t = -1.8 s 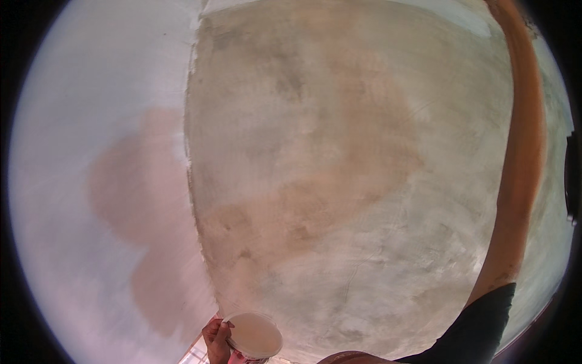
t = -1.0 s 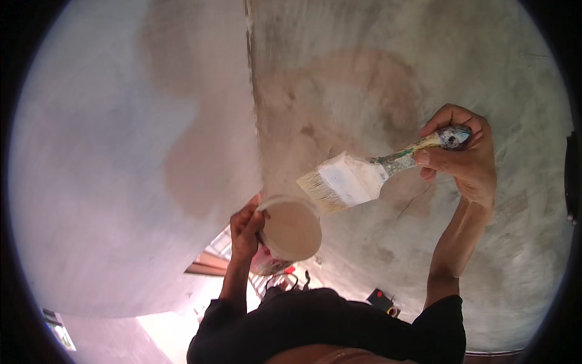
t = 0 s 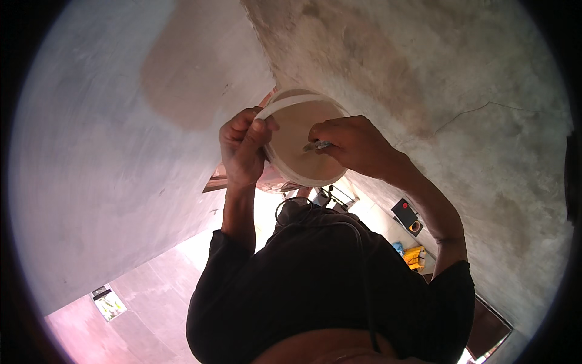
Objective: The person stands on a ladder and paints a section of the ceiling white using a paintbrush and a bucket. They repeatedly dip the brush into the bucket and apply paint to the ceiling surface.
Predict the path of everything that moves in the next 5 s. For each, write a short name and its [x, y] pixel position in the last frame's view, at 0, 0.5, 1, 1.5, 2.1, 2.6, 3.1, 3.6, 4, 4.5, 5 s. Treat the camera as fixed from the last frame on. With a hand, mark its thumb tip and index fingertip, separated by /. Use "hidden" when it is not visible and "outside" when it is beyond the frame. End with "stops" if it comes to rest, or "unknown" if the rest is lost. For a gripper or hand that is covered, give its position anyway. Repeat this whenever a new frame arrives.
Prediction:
paintbrush: [316, 146] [314, 138] [328, 131] [326, 131] [324, 139] [330, 118] [324, 138] [330, 121] [318, 136] [323, 136] [329, 116]
left hand: [257, 119]/[272, 126] [255, 123]/[270, 129] [250, 128]/[267, 133] [248, 131]/[265, 135] [250, 130]/[266, 131] [248, 134]/[266, 137] [248, 129]/[265, 130] [242, 133]/[260, 135] [239, 132]/[257, 134] [242, 132]/[260, 135] [242, 133]/[259, 138]
right hand: [322, 151]/[316, 139] [321, 148]/[318, 134] [340, 141]/[345, 129] [340, 143]/[342, 128] [344, 135]/[341, 129] [342, 134]/[345, 120] [345, 136]/[343, 128] [349, 135]/[353, 123] [339, 135]/[338, 124] [341, 138]/[341, 127] [346, 130]/[351, 117]

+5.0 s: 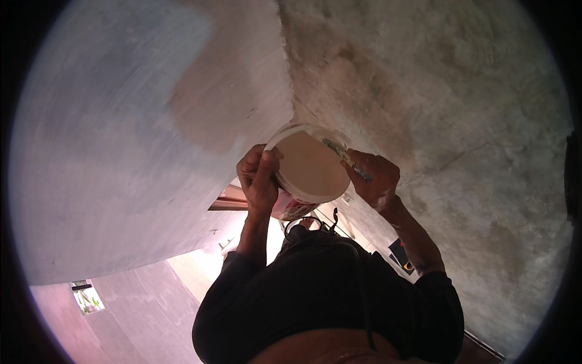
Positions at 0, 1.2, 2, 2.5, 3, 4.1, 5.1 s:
white paint bucket: [307, 166] [313, 160] [311, 152] [321, 158] [322, 143] [326, 147] [326, 135]
paintbrush: [336, 149] [330, 160] [438, 6] hidden hidden hidden hidden
left hand: [266, 152]/[279, 158] [276, 145]/[288, 149] [283, 136]/[292, 140] [297, 142]/[304, 145] [304, 143]/[304, 137] [301, 135]/[300, 133] [291, 122]/[300, 122]
right hand: [349, 161]/[353, 151] [344, 155]/[343, 151] [480, 34]/[479, 30] unknown

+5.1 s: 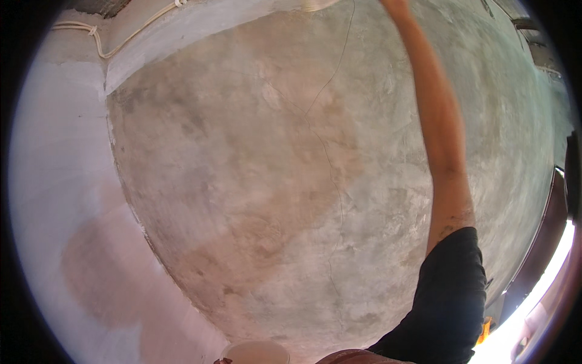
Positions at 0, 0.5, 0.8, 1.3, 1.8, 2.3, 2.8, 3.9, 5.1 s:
white paint bucket: [256, 354] [260, 350] [268, 355] outside outside [259, 361] outside [253, 361] [265, 346]
paintbrush: [320, 4] outside [184, 22] [115, 67] [178, 38] outside hidden hidden hidden
left hand: [219, 360]/[227, 357] [231, 362]/[226, 355] outside/[238, 359] outside outside outside outside outside [226, 361]/[230, 361]
right hand: outside outside outside [123, 44]/[130, 46] outside outside outside/[189, 1] outside outside

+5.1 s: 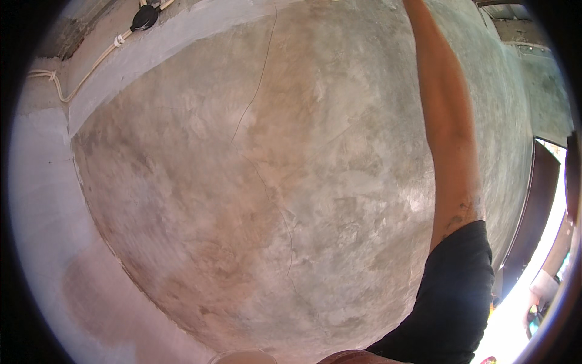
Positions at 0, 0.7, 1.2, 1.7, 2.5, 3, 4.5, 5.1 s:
white paint bucket: [246, 359] [239, 363] outside [244, 363] [243, 361] [246, 363] outside outside
paintbrush: hidden hidden outside outside [243, 9] outside hidden outside
right hand: outside outside outside outside outside outside [414, 135]/[396, 126] outside

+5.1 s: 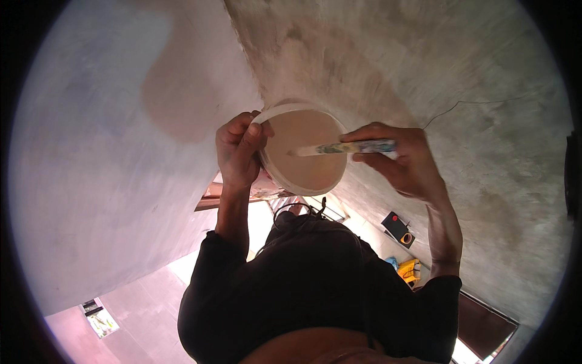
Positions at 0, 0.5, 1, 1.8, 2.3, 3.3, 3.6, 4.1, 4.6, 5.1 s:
white paint bucket: [301, 149] [293, 135] [309, 128] [312, 128] stops
paintbrush: [335, 148] [304, 148] [319, 121] [325, 123] [333, 121] [336, 123] [332, 121] [330, 127] [326, 110] [331, 109]
left hand: [255, 124]/[268, 132] [259, 120]/[268, 126] [272, 108]/[282, 117] [261, 112]/[276, 119] [260, 111]/[275, 118] [260, 114]/[275, 120] stops
right hand: [362, 156]/[353, 140] [311, 154]/[302, 146] [327, 133]/[325, 119] [342, 129]/[338, 118] [351, 120]/[343, 112] [353, 126]/[347, 119] [348, 123]/[343, 116] [349, 124]/[343, 118] [346, 124]/[343, 109] [345, 120]/[342, 111]

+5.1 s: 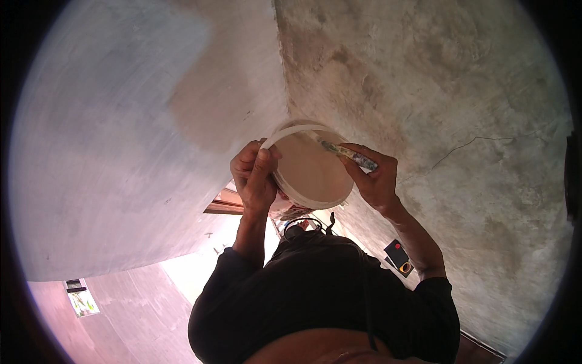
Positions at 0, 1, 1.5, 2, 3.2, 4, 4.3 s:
white paint bucket: [310, 167] [299, 163] [300, 152] [305, 160] [298, 162] [289, 164] [302, 158]
left hand: [261, 149]/[276, 156] [266, 144]/[275, 148] [273, 138]/[282, 141] [279, 154]/[286, 156] [287, 166]/[276, 154] [274, 170]/[265, 158] [287, 160]/[277, 145]
right hand: [345, 162]/[343, 151] [358, 153]/[353, 149] unknown

